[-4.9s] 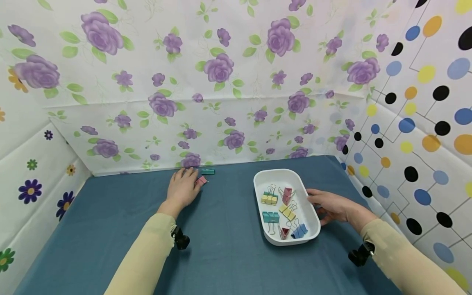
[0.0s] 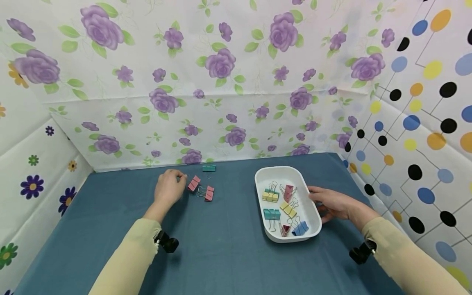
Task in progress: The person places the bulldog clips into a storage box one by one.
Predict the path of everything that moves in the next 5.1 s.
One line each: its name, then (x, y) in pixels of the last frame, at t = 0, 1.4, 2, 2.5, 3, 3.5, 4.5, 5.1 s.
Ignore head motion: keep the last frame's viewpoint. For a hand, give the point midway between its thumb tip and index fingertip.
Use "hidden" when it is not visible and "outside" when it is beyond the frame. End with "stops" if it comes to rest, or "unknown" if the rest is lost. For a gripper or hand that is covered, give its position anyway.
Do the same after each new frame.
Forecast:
pink bulldog clip: (194, 184) (202, 171) (213, 168) (234, 169) (249, 174) (260, 181) (273, 187) (280, 192)
left hand: (184, 176) (192, 164) (203, 161) (224, 161) (240, 165) (251, 171) (267, 178) (273, 182)

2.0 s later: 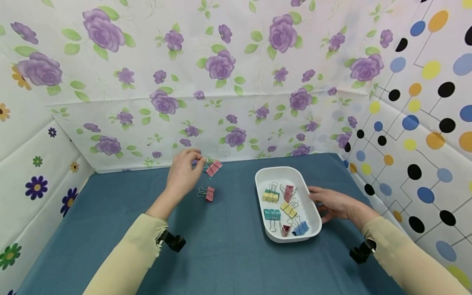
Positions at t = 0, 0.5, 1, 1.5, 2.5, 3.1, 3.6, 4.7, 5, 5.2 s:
pink bulldog clip: (214, 168) (234, 169) (249, 175) (260, 181) (273, 187) (280, 192) (274, 204) stops
left hand: (204, 161) (224, 161) (240, 166) (251, 172) (266, 178) (273, 182) (274, 183) (252, 168) (242, 164) (231, 163)

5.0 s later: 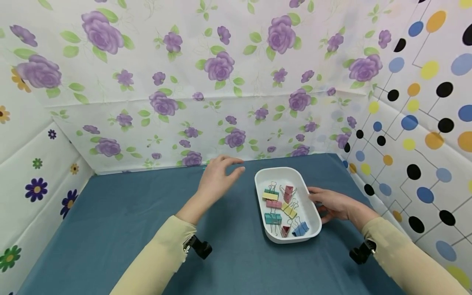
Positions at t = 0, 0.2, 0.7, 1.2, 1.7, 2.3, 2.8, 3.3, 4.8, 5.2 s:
pink bulldog clip: (210, 195) (210, 195) (210, 195) (210, 195) (210, 195) (210, 195) (210, 195) (210, 195) (207, 188) (207, 180)
left hand: (241, 165) (230, 164) (207, 166) (195, 172) (193, 186) (195, 188) (196, 188) (195, 188) (194, 184) (195, 175)

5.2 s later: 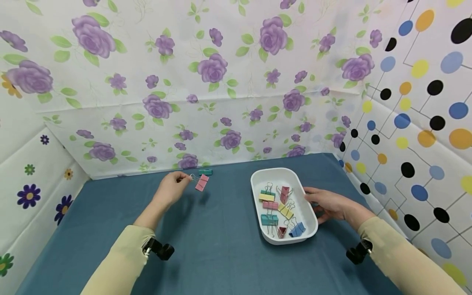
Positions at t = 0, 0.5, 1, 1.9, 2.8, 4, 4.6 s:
pink bulldog clip: (201, 183) (206, 180) (213, 177) (227, 168) (254, 176) (274, 195) (279, 201)
left hand: (190, 178) (193, 174) (199, 172) (216, 160) (242, 168) (263, 185) (269, 191)

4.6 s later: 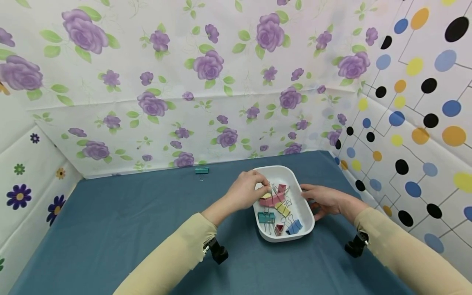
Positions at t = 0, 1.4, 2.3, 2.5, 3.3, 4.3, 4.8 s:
pink bulldog clip: (276, 199) (264, 209) stops
left hand: (266, 189) (256, 176) (236, 172) (231, 172) (212, 169) (194, 169) (194, 168)

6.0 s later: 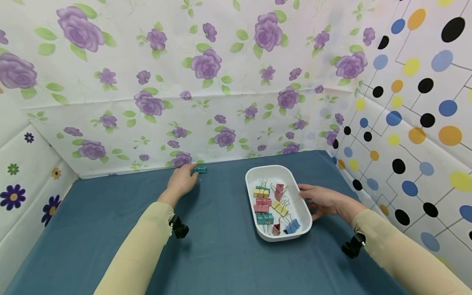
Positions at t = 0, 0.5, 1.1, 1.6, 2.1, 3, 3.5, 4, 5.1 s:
teal bulldog clip: (200, 170) (200, 170) (199, 174) (199, 178) (198, 180) (199, 180) (197, 185) (198, 183) (207, 176)
left hand: (196, 167) (197, 167) (196, 171) (196, 177) (195, 179) (194, 180) (193, 178) (194, 176) (202, 170)

